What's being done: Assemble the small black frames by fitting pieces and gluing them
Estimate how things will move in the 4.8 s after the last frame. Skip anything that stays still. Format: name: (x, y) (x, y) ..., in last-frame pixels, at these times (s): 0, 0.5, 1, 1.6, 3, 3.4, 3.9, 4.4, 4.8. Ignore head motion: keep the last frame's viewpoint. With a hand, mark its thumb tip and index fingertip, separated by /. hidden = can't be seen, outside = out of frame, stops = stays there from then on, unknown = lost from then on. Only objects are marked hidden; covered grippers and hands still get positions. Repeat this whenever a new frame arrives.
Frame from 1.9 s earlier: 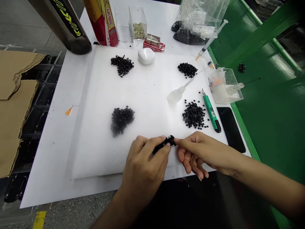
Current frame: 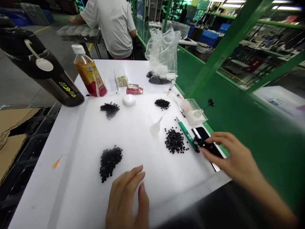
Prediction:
black plastic frame: (209, 148) (263, 149) (263, 149) (263, 149) (263, 149) (263, 149) hidden hidden hidden
black plastic frame: (211, 102) (211, 102) (220, 108) (167, 189) (144, 164) stops
tiny black piece: hidden hidden hidden hidden (154, 167) (156, 164) (159, 165) (155, 174) (153, 174)
right hand: (203, 149)/(206, 143) (223, 112)/(226, 113) (217, 107)/(220, 106) (158, 175)/(161, 175) (162, 171)/(152, 169) (163, 167)/(158, 166) (168, 171)/(158, 169) (163, 177)/(153, 174) (163, 177)/(152, 173)

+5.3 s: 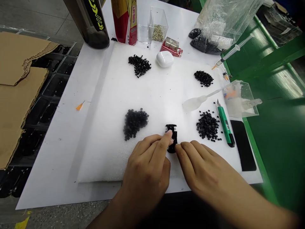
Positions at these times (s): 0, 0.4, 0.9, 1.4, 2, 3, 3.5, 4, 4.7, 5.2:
black plastic frame: (172, 139) (171, 138) (171, 139) (170, 146) (170, 138) (172, 138) (171, 139) stops
tiny black piece: hidden hidden hidden (146, 116) (188, 144) (191, 142) (189, 144) (173, 151) hidden hidden
left hand: (161, 152)/(173, 131) (162, 151)/(174, 132) (161, 154)/(175, 142) (156, 157)/(171, 146) (158, 157)/(173, 148) (160, 158)/(176, 154) (149, 154)/(168, 141) (152, 153)/(171, 131) (159, 149)/(166, 128) (155, 150)/(167, 129)
right hand: (190, 161)/(178, 158) (189, 162)/(179, 150) (189, 131)/(183, 126) (152, 117)/(148, 119) (190, 144)/(193, 145) (199, 145)/(194, 144) (194, 146)/(192, 146) (184, 158)/(173, 155) (181, 164)/(168, 155) (179, 166)/(169, 153)

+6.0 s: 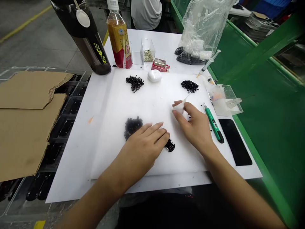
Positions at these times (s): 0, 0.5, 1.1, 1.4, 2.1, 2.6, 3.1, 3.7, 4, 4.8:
black plastic frame: (167, 143) (163, 140) (164, 138) (164, 137) (163, 139) stops
white glue bottle with thin nozzle: (180, 110) (215, 136) (210, 138) (212, 137) (212, 138) (208, 125) (182, 111) stops
left hand: (154, 142)/(170, 136) (163, 145)/(168, 138) (161, 142)/(166, 137) (163, 141)/(167, 131) (162, 140)/(168, 132) (163, 140)/(168, 130) (162, 144)/(166, 136) (161, 145)/(169, 136) (162, 145)/(169, 135) (161, 145)/(163, 130)
right hand: (176, 110)/(175, 103) (210, 123)/(214, 135) (201, 126)/(207, 141) (201, 126)/(208, 140) (203, 126)/(210, 142) (214, 115)/(210, 119) (176, 117)/(180, 105) (182, 123)/(191, 106) (177, 152)/(171, 144) (177, 156)/(166, 144)

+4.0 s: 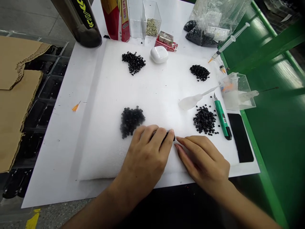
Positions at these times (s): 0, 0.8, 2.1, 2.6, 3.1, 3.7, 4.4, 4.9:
white glue bottle with thin nozzle: (189, 102) (189, 102) (225, 138) (223, 136) (223, 136) (231, 139) (226, 139) (225, 140)
left hand: (166, 142)/(175, 131) (165, 142)/(170, 126) (167, 139)/(169, 129) (167, 139)/(168, 129) (167, 139)/(167, 129) (163, 145)/(172, 133) (164, 146)/(175, 134) (164, 147)/(175, 134)
right hand: (182, 149)/(178, 142) (181, 154)/(173, 142) (222, 120)/(226, 140) (217, 119)/(220, 134) (214, 120)/(221, 136) (221, 126)/(227, 142) (215, 125)/(220, 140) (215, 126)/(220, 141)

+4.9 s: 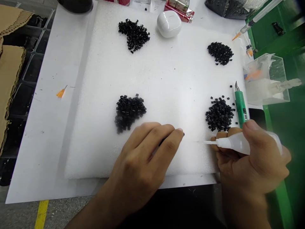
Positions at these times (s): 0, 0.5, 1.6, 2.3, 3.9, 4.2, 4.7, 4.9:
black plastic frame: (171, 137) (171, 134) (172, 133) (169, 134) (168, 133) (167, 131) (169, 133) (165, 133)
white glue bottle with thin nozzle: (253, 143) hidden (205, 79) stops
left hand: (168, 146)/(183, 131) (168, 143)/(179, 133) (166, 141)/(180, 134) (166, 142)/(176, 136) (171, 149)/(186, 140) (174, 148)/(188, 139) (162, 141)/(179, 125) (156, 140)/(172, 128)

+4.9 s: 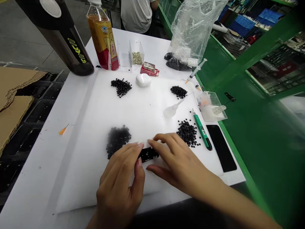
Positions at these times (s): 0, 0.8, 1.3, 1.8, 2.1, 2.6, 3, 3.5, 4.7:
black plastic frame: (148, 154) (269, 136) (275, 155) (275, 155) (275, 155) (275, 155) (275, 155) (275, 155) hidden
black plastic frame: (230, 97) (230, 97) (245, 102) (277, 112) (157, 147) (154, 145) (154, 145) (153, 145) (149, 147)
tiny black piece: hidden hidden hidden hidden hidden (179, 121) (179, 127) (165, 155) (161, 155)
left hand: (138, 160)/(146, 148) (137, 157)/(145, 148) (137, 155)/(148, 148) (140, 158)/(150, 151) (143, 160)/(153, 153) (141, 161)/(158, 145) (141, 159)/(155, 144) (144, 157)/(154, 147) (146, 158)/(155, 148)
right hand: (153, 164)/(149, 145) (242, 134)/(251, 139) (237, 102)/(239, 102) (256, 122)/(256, 114) (161, 139)/(153, 138) (182, 120)/(180, 123) (179, 131)/(181, 133) (170, 160)/(165, 159) (171, 161)/(160, 157)

